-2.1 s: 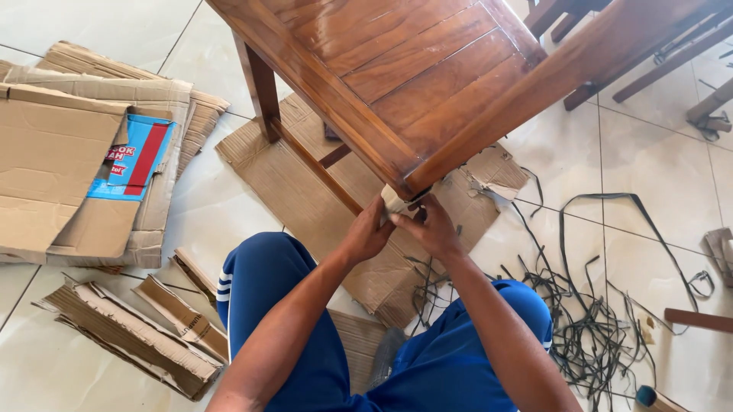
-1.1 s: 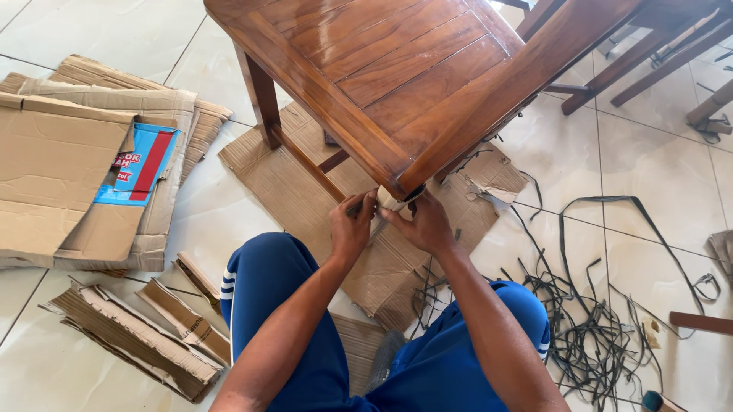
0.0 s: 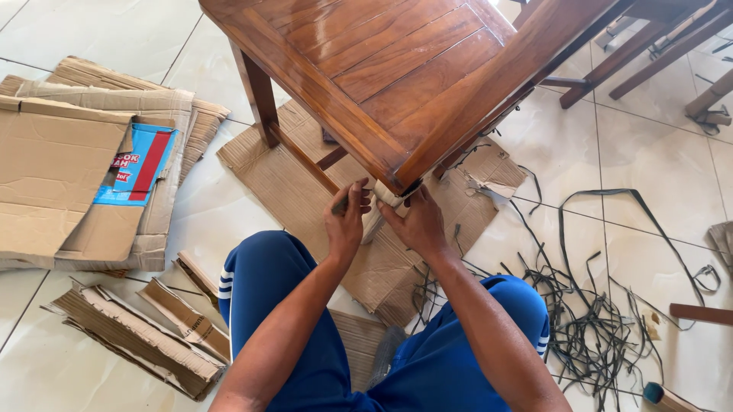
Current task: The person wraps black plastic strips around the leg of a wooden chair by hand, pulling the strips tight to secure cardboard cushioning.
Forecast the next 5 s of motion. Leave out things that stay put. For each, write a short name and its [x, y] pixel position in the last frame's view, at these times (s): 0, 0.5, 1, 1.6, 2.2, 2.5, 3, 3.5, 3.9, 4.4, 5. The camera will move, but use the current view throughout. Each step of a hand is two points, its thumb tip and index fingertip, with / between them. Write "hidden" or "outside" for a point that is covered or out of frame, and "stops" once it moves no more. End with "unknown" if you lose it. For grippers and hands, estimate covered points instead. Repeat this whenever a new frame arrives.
black plastic strip: [401, 207] [399, 207] [396, 207] [393, 207] [390, 213] [384, 221] [375, 226] [375, 220] [375, 213] [366, 209] [359, 210]
left hand: [353, 185]/[363, 178] [366, 197]/[376, 190] [363, 195]/[377, 186] [370, 205]/[375, 192] [376, 214]/[381, 203] [373, 219]/[376, 214] [377, 233]/[371, 233] [360, 222]/[380, 233] [373, 211]/[371, 210] stops
right hand: [377, 204]/[399, 190] [377, 204]/[398, 192] [383, 198]/[401, 200] [374, 194]/[401, 193] [408, 218]/[402, 203] [398, 220]/[390, 216] [381, 216]/[380, 220] [381, 216]/[384, 216] [379, 215]/[382, 216] [367, 209]/[370, 197] [369, 212]/[366, 191]

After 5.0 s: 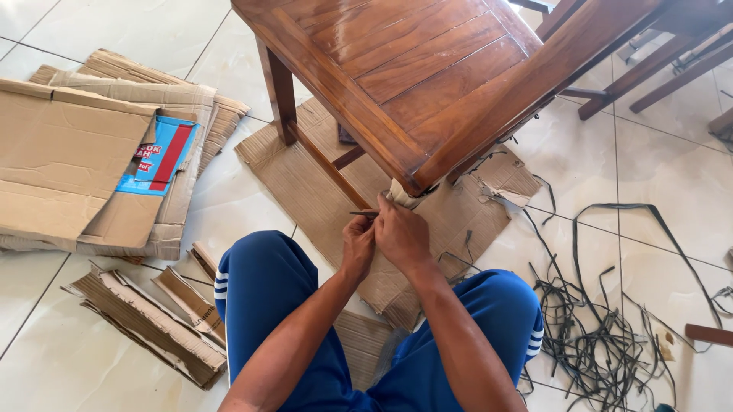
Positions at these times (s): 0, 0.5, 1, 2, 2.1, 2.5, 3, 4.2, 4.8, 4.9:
black plastic strip: [372, 213] [378, 213] [377, 212] [389, 216] [389, 217] [392, 216] [394, 217] [392, 225] [384, 213] [384, 213]
left hand: [381, 216]/[382, 217] [388, 215]/[386, 217] [381, 212]/[381, 215] [389, 219]/[389, 218] [392, 218]/[391, 217] [395, 219]/[394, 217] [394, 219]/[396, 225] [387, 233]/[386, 230] [381, 223]/[380, 225] [381, 224]/[380, 226]
right hand: [382, 215]/[379, 194] [396, 239]/[386, 211] [393, 234]/[380, 209] [404, 237]/[392, 221] [405, 235]/[392, 221] [400, 224]/[395, 222] [397, 229]/[396, 225] [403, 232]/[395, 225] [395, 231]/[382, 209] [393, 234]/[381, 211]

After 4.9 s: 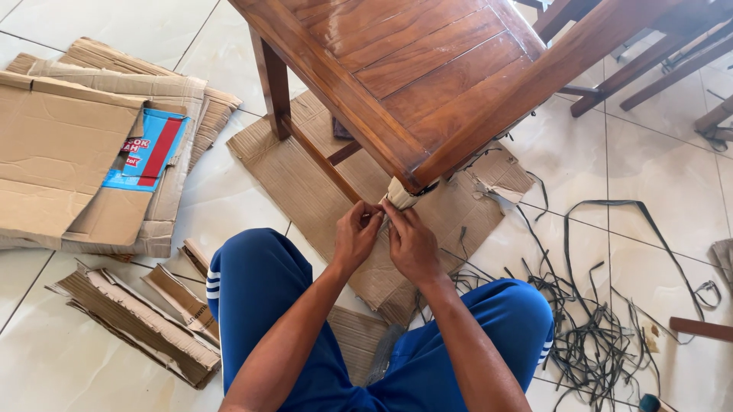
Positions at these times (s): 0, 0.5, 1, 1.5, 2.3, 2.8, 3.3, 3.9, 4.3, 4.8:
left hand: [380, 217]/[379, 219] [374, 205]/[376, 206] [377, 204]/[376, 207] [380, 206]/[380, 209] [382, 213]/[392, 206] [393, 211]/[398, 206] [394, 209]/[396, 209] [389, 207]/[396, 205] [390, 212]/[390, 207] [395, 205]/[392, 206]
right hand: [393, 227]/[381, 204] [410, 222]/[406, 217] [413, 211]/[411, 208] [410, 221]/[407, 219] [399, 215]/[395, 211] [403, 216]/[397, 209] [405, 211]/[403, 208] [399, 215]/[395, 208] stops

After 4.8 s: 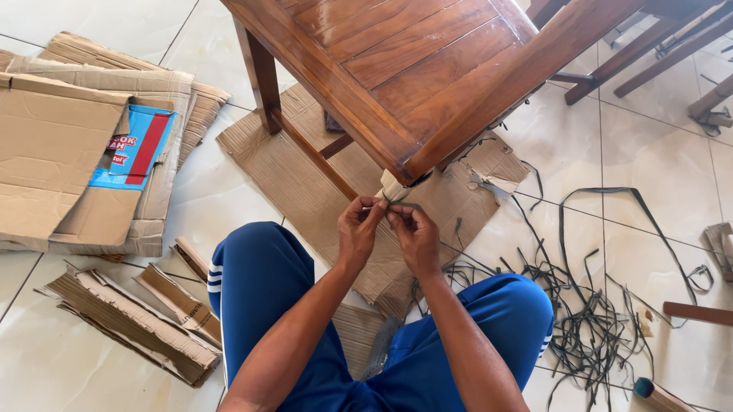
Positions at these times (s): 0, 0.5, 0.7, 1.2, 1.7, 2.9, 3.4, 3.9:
black plastic strip: hidden hidden hidden hidden hidden [423, 260] [425, 247] [445, 192]
left hand: [388, 202]/[385, 203] [382, 190]/[381, 196] [381, 189]/[382, 193] [376, 206]/[371, 180] [385, 209]/[368, 189] [407, 282]/[405, 272] [384, 273]/[385, 264] [376, 221]/[374, 216]
right hand: [390, 215]/[390, 210] [396, 219]/[395, 221] [395, 225]/[395, 226] [404, 227]/[404, 226] [414, 245]/[413, 240] [426, 264]/[434, 252] [438, 242]/[439, 239] [453, 195]/[456, 186]

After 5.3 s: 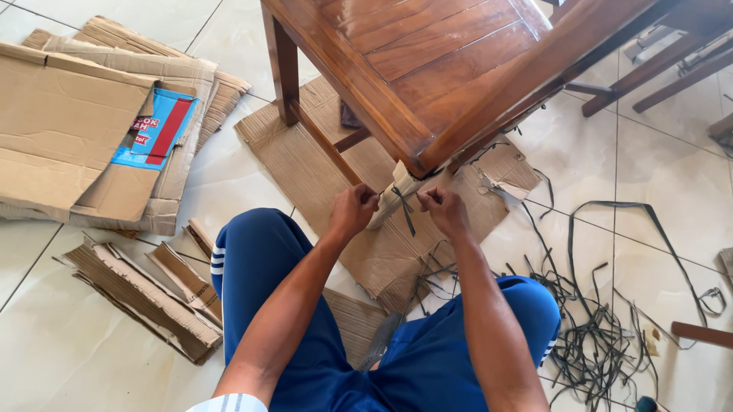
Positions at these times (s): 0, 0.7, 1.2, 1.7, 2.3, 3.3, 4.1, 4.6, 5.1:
black plastic strip: [396, 203] [388, 232] [386, 235] [404, 218] [386, 229] [385, 222] [384, 211] stops
left hand: [379, 201]/[376, 201] [394, 214]/[390, 218] [397, 218]/[390, 221] [394, 227]/[391, 225] [394, 230]/[391, 228] [373, 238]/[376, 234] [362, 193]/[378, 206] [387, 213]/[386, 215] [381, 228]/[387, 212]
right hand: [418, 196]/[419, 202] [400, 232]/[393, 231] [390, 238]/[384, 233] [432, 228]/[436, 225] [386, 218]/[393, 217] [393, 220]/[392, 213] [390, 221]/[387, 217] [394, 219]/[395, 216] [391, 223]/[387, 217]

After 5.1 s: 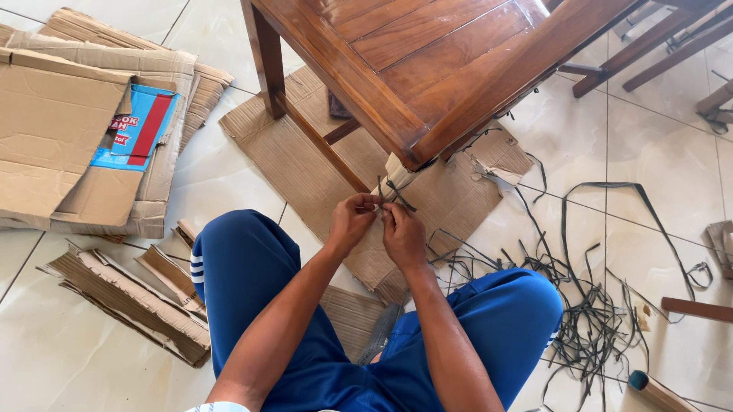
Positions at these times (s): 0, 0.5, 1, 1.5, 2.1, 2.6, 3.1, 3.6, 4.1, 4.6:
left hand: [376, 217]/[381, 202] [375, 215]/[373, 213] [368, 202]/[365, 200] [367, 197]/[364, 197] [367, 207]/[373, 208] [373, 210]/[372, 209] [381, 200]/[379, 202] stops
right hand: [387, 212]/[382, 206] [393, 212]/[391, 205] [401, 210]/[404, 209] [408, 210]/[411, 207] [389, 212]/[388, 202] [382, 210]/[379, 199] [386, 208]/[384, 202] [387, 208]/[384, 207] [386, 206]/[388, 205] [386, 208]/[383, 200]

